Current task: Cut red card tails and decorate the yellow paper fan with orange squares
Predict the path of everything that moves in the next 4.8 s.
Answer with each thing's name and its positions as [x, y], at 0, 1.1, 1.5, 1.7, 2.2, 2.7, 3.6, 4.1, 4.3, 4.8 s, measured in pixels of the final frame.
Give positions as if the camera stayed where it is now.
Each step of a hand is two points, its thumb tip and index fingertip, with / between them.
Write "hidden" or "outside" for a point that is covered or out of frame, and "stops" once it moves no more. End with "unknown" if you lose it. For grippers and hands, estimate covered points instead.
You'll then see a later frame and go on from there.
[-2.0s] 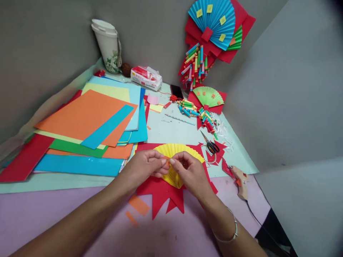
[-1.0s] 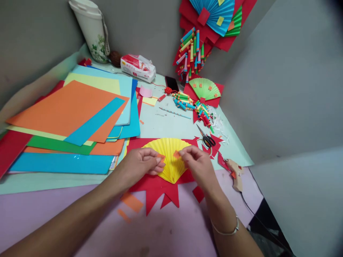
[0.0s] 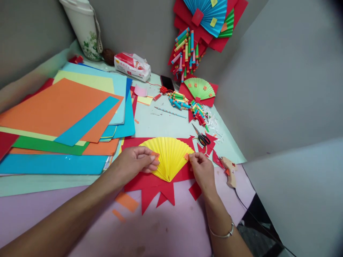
small orange paper square: hidden [160, 160] [159, 161] [159, 161] [183, 144] [177, 150] [176, 150] hidden hidden hidden
small orange paper square: hidden hidden hidden hidden hidden hidden hidden [156, 157] [161, 152] [160, 150]
small orange paper square: [156, 156] hidden hidden hidden [155, 156] [156, 158] [156, 157] [153, 153] [152, 151] [141, 140]
left hand: [158, 156]/[156, 158] [162, 159]/[158, 160] [160, 158]/[157, 160] [161, 158]/[158, 161] [157, 153]/[155, 158] [159, 154]/[157, 160] [159, 155]/[157, 159] [160, 155]/[157, 160] [156, 149]/[151, 155] [144, 139]/[142, 141]
right hand: [190, 154]/[189, 159] [163, 158]/[163, 163] [162, 158]/[163, 162] [162, 158]/[163, 163] [186, 144]/[185, 148] [180, 147]/[179, 152] [180, 147]/[178, 148] [161, 156]/[161, 160] [166, 150]/[167, 155] [160, 148]/[163, 153]

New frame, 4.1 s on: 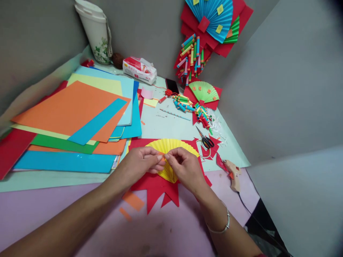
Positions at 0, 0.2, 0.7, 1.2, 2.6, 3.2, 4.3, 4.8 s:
small orange paper square: [162, 157] [167, 152] [165, 151] [163, 151] hidden hidden [165, 146] [165, 146]
small orange paper square: [160, 153] [159, 152] [148, 140] [149, 141] [157, 146] [152, 157] [149, 156] [149, 156]
left hand: [167, 156]/[164, 160] [163, 149]/[158, 155] [152, 139]/[149, 142] [153, 139]/[149, 142] [159, 147]/[158, 151] [142, 139]/[139, 140] [144, 145]/[144, 145] [144, 152]/[144, 154]
right hand: [167, 156]/[167, 160] [172, 151]/[173, 156] [166, 149]/[169, 154] [167, 150]/[167, 149] [158, 145]/[160, 148] [155, 153]/[157, 157] [175, 193]/[172, 180] [175, 182]/[168, 176]

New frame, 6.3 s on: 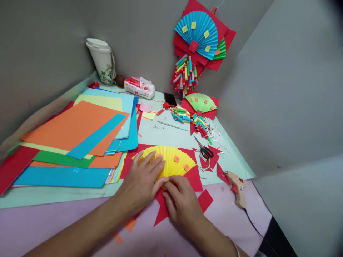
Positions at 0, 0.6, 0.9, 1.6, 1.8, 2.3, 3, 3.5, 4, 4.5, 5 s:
small orange paper square: hidden hidden hidden hidden hidden hidden hidden [146, 160] [145, 162] [145, 162] [162, 167]
left hand: [164, 175]/[166, 164] [165, 175]/[166, 164] [164, 174]/[167, 164] [165, 176]/[168, 165] [165, 176]/[167, 165] [162, 176]/[164, 165] [148, 160]/[149, 155] [144, 160]/[141, 160] [139, 161]/[141, 160] [144, 160]/[139, 165] [161, 167]/[154, 171]
right hand: [169, 193]/[161, 184] [169, 194]/[162, 184] [169, 194]/[161, 185] [169, 194]/[161, 184] [169, 193]/[161, 183] [169, 193]/[161, 184] [168, 193]/[162, 186] [169, 194]/[163, 185] [169, 194]/[162, 185] [169, 193]/[163, 185] [167, 188]/[169, 179]

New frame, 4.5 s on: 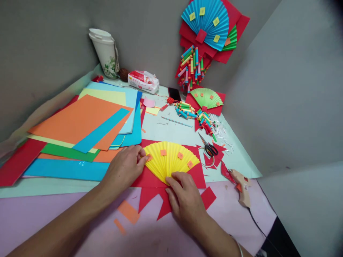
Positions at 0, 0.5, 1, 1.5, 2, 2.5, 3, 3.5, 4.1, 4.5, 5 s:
small orange paper square: [148, 157] [165, 163] [170, 177] [169, 179] [162, 166] [156, 157] [151, 152] [145, 148] [147, 150] stops
black-handled scissors: [209, 148] [209, 148] [209, 148] [209, 148] [209, 148] [207, 146] [209, 142] [163, 178] [160, 180] stops
left hand: [147, 155]/[142, 160] [165, 163]/[157, 167] [169, 169]/[165, 174] [168, 174]/[166, 180] [162, 162]/[156, 170] [155, 152]/[152, 161] [149, 149]/[147, 155] [143, 146]/[142, 152] [145, 147]/[144, 152] stops
right hand: [172, 189]/[166, 181] [171, 184]/[172, 176] [173, 177]/[173, 179] [172, 177]/[170, 181] [207, 147]/[205, 146] [213, 149]/[210, 148] [208, 146]/[209, 135] [165, 192]/[162, 173] stops

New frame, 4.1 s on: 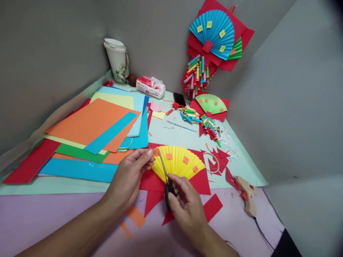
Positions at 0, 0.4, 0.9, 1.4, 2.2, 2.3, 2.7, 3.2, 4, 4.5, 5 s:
small orange paper square: [156, 153] [156, 153] [156, 153] [157, 153] [157, 153] [157, 154] [157, 154] [157, 154] [158, 156] [161, 157] [161, 159]
black-handled scissors: [168, 183] [168, 183] [168, 182] [168, 183] [168, 183] [168, 183] [169, 182] [169, 182] [169, 182] [206, 156] [210, 151]
left hand: [155, 150]/[153, 155] [155, 150]/[154, 156] [156, 150]/[155, 156] [156, 150]/[155, 156] [156, 151]/[155, 157] [156, 151]/[155, 157] [156, 151]/[155, 156] [156, 151]/[154, 156] [158, 152]/[155, 159] [159, 153]/[157, 160] [160, 154]/[158, 160]
right hand: [170, 195]/[167, 177] [171, 195]/[168, 177] [171, 196]/[168, 177] [171, 195]/[168, 177] [171, 195]/[168, 176] [172, 194]/[169, 177] [172, 194]/[169, 176] [172, 193]/[170, 177] [173, 194]/[170, 177] [206, 164]/[208, 152] [214, 154]/[211, 153]

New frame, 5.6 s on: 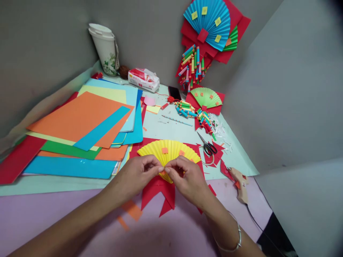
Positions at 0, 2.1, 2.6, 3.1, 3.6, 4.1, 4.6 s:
small orange paper square: [163, 171] [167, 164] [177, 177] [194, 197] stops
beige hot glue gun: [241, 183] [242, 180] [247, 189] [231, 201] [229, 206] stops
left hand: [164, 167]/[163, 174] [164, 164]/[161, 168] [169, 176]/[174, 178] [180, 196]/[189, 199] [179, 195]/[189, 198] [180, 197]/[191, 199] [181, 198]/[191, 199]
right hand: [167, 169]/[165, 171] [238, 186]/[240, 191] [233, 203]/[238, 204] [224, 216]/[214, 205] [222, 221]/[208, 201] [222, 221]/[207, 197] [222, 220]/[207, 202]

